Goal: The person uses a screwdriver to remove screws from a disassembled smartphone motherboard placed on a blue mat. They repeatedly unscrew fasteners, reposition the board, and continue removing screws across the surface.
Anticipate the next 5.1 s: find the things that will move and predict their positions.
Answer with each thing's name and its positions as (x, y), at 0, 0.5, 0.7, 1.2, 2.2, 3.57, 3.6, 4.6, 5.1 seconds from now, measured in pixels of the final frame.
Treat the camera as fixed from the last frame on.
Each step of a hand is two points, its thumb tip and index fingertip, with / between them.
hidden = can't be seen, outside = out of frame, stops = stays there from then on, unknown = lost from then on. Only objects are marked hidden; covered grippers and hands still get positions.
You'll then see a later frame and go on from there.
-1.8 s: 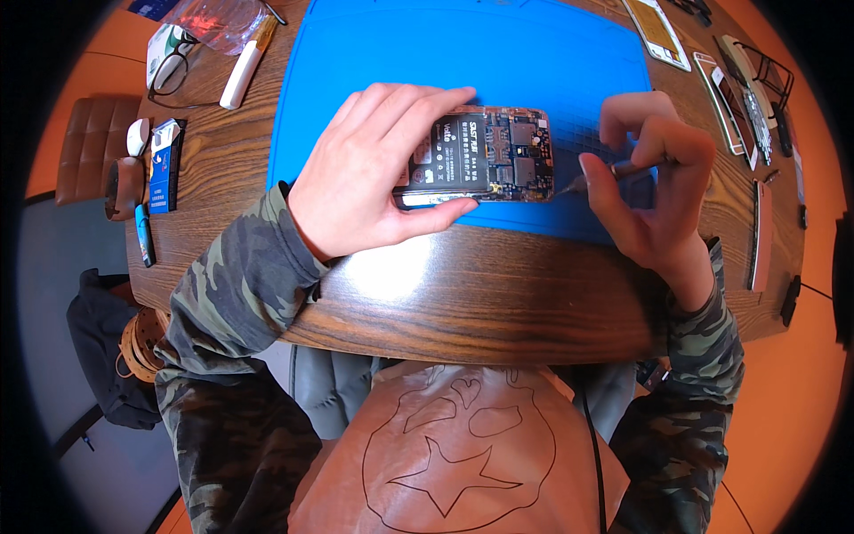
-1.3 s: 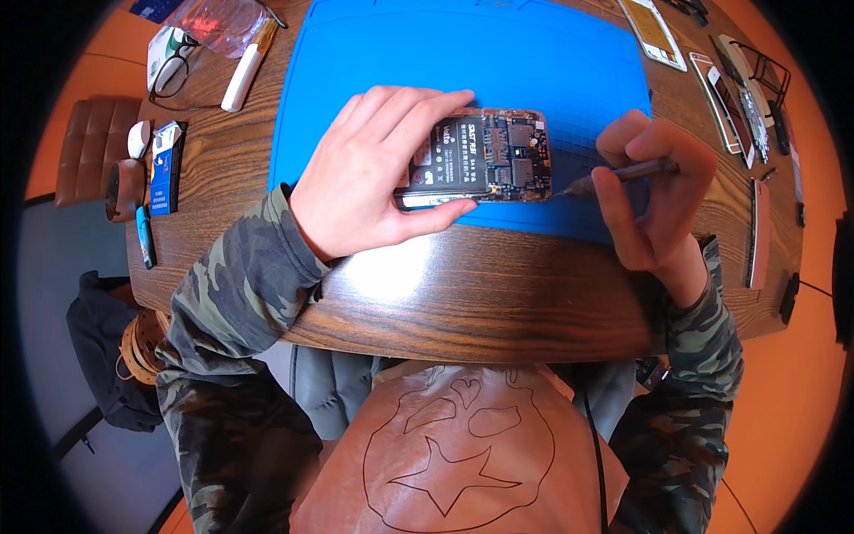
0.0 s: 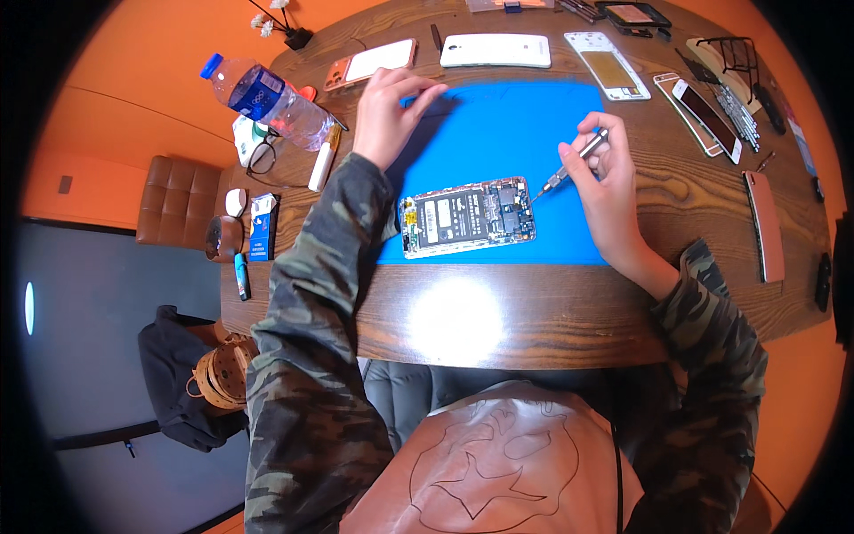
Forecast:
opened smartphone with exposed battery and motherboard: (467, 218) (467, 218) (467, 218) (470, 220) (478, 232) stops
silver precision screwdriver: (571, 163) (568, 162) (568, 165) (578, 168) (602, 199) (598, 188) (600, 186) (581, 197) (577, 203)
left hand: (442, 96)/(434, 88) (455, 103)/(467, 89) (440, 90)/(451, 72) (505, 252)/(502, 169) (476, 276)/(493, 207) (481, 269)/(491, 204) (481, 269)/(491, 205) (477, 285)/(491, 219) (489, 292)/(510, 239)
right hand: (560, 145)/(577, 127) (555, 148)/(570, 132) (559, 146)/(573, 129) (570, 150)/(584, 129) (586, 174)/(558, 159) (589, 156)/(557, 171) (598, 147)/(562, 161) (589, 172)/(584, 194) (583, 177)/(578, 193)

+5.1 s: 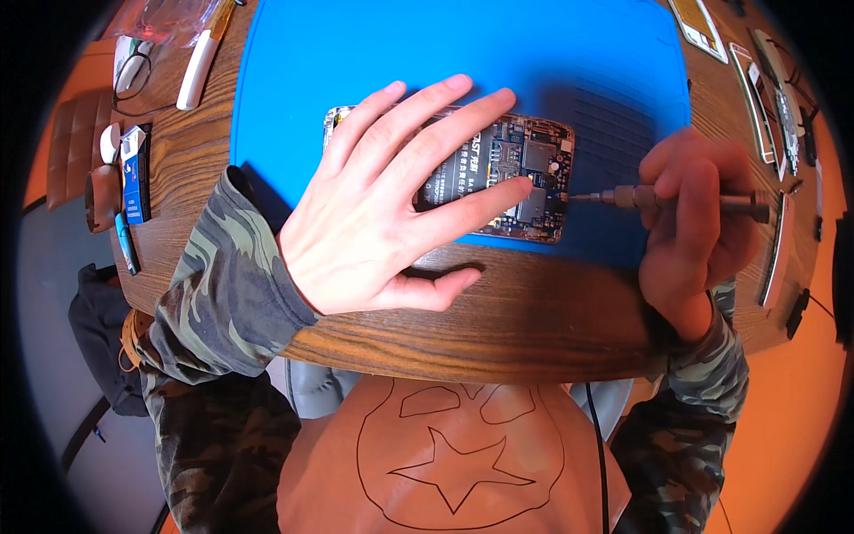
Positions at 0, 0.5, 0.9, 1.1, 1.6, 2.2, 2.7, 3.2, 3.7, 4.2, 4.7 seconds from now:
silver precision screwdriver: (667, 200) (665, 188) (620, 200) (625, 147) (625, 134) (633, 181) (595, 219) (588, 186) (583, 197) (580, 221) (588, 215)
left hand: (461, 271)/(506, 192) (446, 254)/(480, 135) (439, 232)/(476, 124) (442, 229)/(476, 124) (440, 233)/(477, 126) (439, 233)/(480, 134) (441, 232)/(482, 137) (454, 226)/(482, 133) (455, 226)/(480, 131) (456, 224)/(482, 130) (458, 229)/(524, 165)
right hand: (706, 177)/(662, 175) (702, 170)/(651, 159) (661, 173)/(612, 161) (652, 113)/(615, 116) (654, 93)/(616, 101) (625, 147)/(629, 163) (533, 199)/(590, 188) (564, 166)/(606, 128) (557, 187)/(591, 178) (555, 188)/(583, 198) (554, 204)/(614, 207)

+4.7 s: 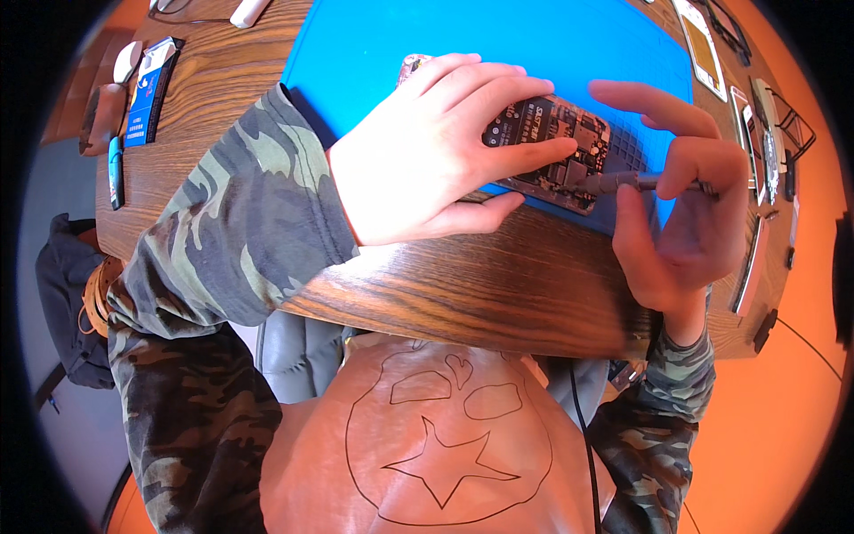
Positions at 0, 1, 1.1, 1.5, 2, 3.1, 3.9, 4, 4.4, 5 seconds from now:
silver precision screwdriver: (632, 182) (625, 174) (630, 178) (641, 196) (632, 196) (611, 158) (620, 167) (625, 169) (631, 175) (647, 207)
left hand: (492, 195)/(565, 146) (495, 194)/(567, 145) (495, 195)/(567, 144) (498, 191)/(572, 145) (512, 199)/(558, 185) outside outside outside (512, 173)/(548, 97) (504, 194)/(548, 92)
right hand: (600, 174)/(658, 173) (619, 162)/(669, 166) (618, 160)/(664, 166) (630, 140)/(648, 124) (619, 86)/(594, 94) (629, 49)/(595, 75) (635, 56)/(602, 84) (645, 62)/(612, 92) (653, 74)/(622, 103) (600, 162)/(597, 136)

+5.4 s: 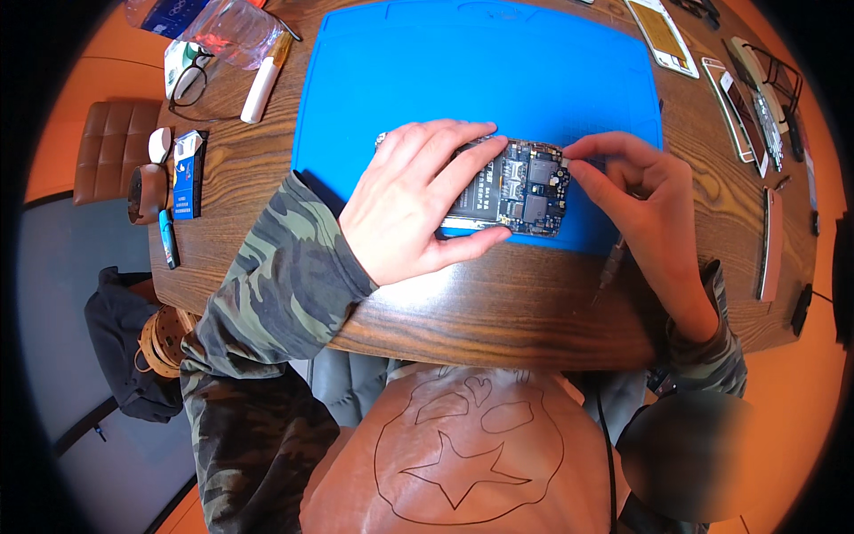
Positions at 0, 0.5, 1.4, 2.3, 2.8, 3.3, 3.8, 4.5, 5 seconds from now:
silver precision screwdriver: (622, 240) (615, 242) (606, 244) (611, 253) (612, 251) (635, 221) (655, 240) (612, 168) (620, 128)
left hand: (493, 234)/(500, 142) (491, 234)/(510, 138) (491, 231)/(510, 135) (491, 232)/(522, 161) (493, 231)/(527, 171) (495, 231)/(526, 177) (494, 230)/(514, 168) (429, 213)/(485, 108) (435, 209)/(482, 108)
right hand: (575, 170)/(567, 156) (570, 165)/(562, 151) (556, 175)/(550, 148) (563, 196)/(567, 161) (564, 193)/(576, 167) (592, 152)/(603, 147) (591, 205)/(628, 191) (591, 153)/(602, 81) (593, 133)/(657, 52)

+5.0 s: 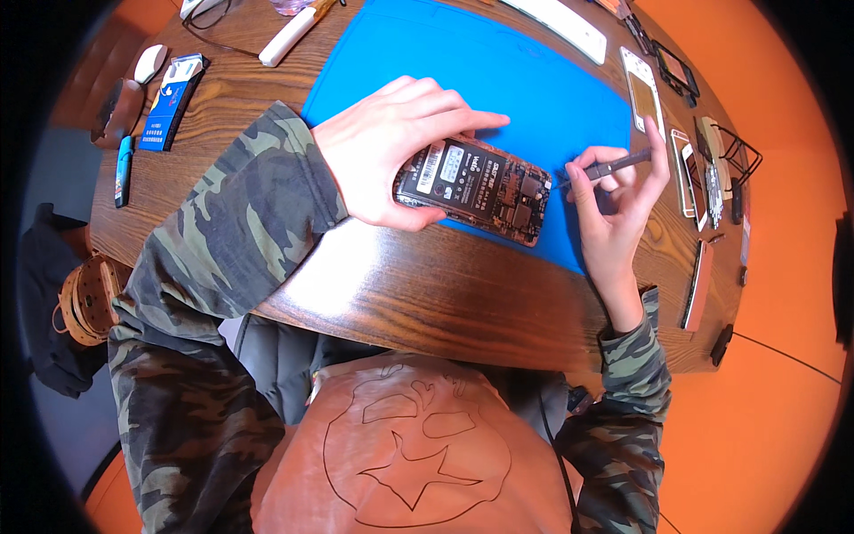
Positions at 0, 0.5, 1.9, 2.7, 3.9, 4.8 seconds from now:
silver precision screwdriver: (600, 170) (564, 116) (553, 128) (541, 117) stops
right hand: (576, 168)/(648, 120) (531, 121)/(597, 62) (521, 128)/(578, 96) (525, 118)/(552, 100) (529, 111)/(552, 87) (522, 109)/(555, 90)

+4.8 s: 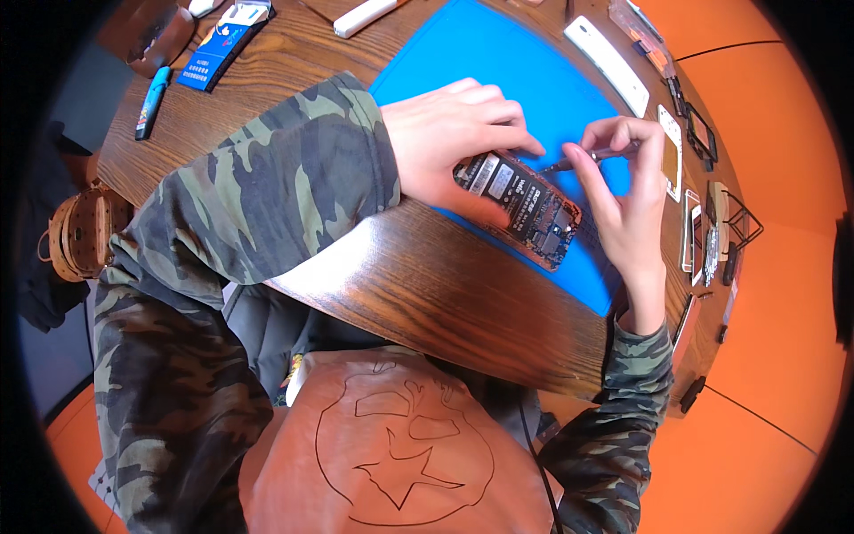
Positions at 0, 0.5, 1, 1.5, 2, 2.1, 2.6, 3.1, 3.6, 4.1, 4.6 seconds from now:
opened smartphone with exposed battery and motherboard: (519, 203) (501, 197) (494, 185) (492, 184) (489, 181) (489, 187) (489, 187) (489, 187) (496, 195) stops
silver precision screwdriver: (591, 156) (578, 144) (575, 140) (574, 139) (619, 152) (608, 168) (591, 168) (592, 168) (599, 164) (573, 139) (569, 144)
left hand: (484, 202)/(537, 154) (516, 173)/(519, 157) (492, 151)/(512, 152) (500, 154)/(511, 147) (511, 156)/(511, 147) (515, 145)/(510, 140) (554, 77)/(553, 71) (541, 64)/(534, 53) (421, 197)/(479, 129) (431, 201)/(483, 137) (430, 201)/(483, 137)
right hand: (573, 146)/(607, 137) (569, 146)/(589, 126) (563, 132)/(574, 106) (559, 128)/(581, 103) (627, 136)/(642, 128) (624, 153)/(630, 146) (601, 152)/(613, 143) (601, 150)/(614, 141) (610, 153)/(623, 127) (582, 128)/(602, 99) (573, 131)/(598, 112)

